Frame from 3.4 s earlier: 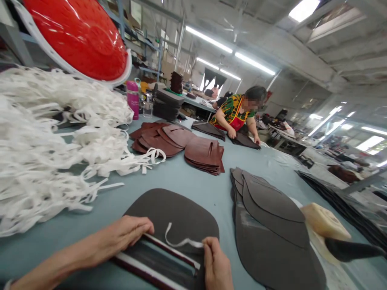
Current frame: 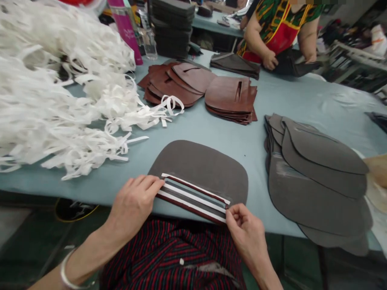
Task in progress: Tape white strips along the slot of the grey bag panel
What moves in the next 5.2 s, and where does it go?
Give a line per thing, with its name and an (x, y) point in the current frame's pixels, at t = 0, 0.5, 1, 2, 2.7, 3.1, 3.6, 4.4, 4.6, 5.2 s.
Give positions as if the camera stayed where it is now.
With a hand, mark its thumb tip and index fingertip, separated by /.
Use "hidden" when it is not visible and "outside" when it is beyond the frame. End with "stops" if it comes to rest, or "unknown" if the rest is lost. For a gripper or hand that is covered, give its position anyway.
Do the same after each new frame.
grey slotted bag panel: (198, 179) (196, 179) (195, 178) (195, 172) (190, 171) (191, 171) (191, 174) stops
white tape strip: (195, 198) (192, 197) (192, 197) (186, 186) (182, 181) (179, 179) (184, 183) stops
left hand: (156, 189)/(164, 184) (151, 205)/(176, 190) (160, 210)/(176, 191) (167, 181)/(169, 175) (159, 176)/(152, 167) (155, 174)/(151, 170) (152, 174)/(152, 167) (149, 174)/(156, 166) stops
right hand: (228, 211)/(230, 220) (227, 212)/(231, 221) (228, 212)/(231, 220) (204, 189)/(205, 193) (206, 185)/(208, 188) (201, 186)/(204, 188) (163, 169)/(157, 165) (166, 177)/(162, 172) (187, 192)/(181, 182) (171, 178)/(166, 172)

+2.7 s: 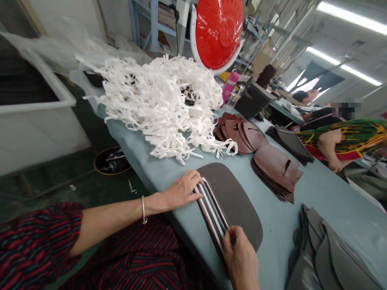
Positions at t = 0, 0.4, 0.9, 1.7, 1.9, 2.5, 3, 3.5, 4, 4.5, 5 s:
white tape strip: (213, 213) (212, 209) (216, 216) (217, 222) (213, 217) (216, 219) (213, 215) (215, 219) (218, 214) (215, 211) (214, 208)
left hand: (202, 195)/(202, 186) (200, 192)/(199, 187) (199, 190)/(201, 185) (197, 189)/(203, 187) (196, 189)/(203, 187) (196, 189)/(203, 187) (197, 189)/(204, 187) (198, 191)/(204, 188) (201, 185)/(207, 185) (217, 239)/(228, 236) (218, 239)/(227, 236)
right hand: (228, 232)/(228, 236) (224, 229)/(224, 234) (205, 191)/(201, 184) (204, 200)/(202, 192) (213, 226)/(211, 213) (207, 204)/(205, 195) (216, 234)/(213, 220) (234, 266)/(230, 258) (233, 257)/(233, 247) (229, 243)/(227, 249) (230, 243)/(226, 249)

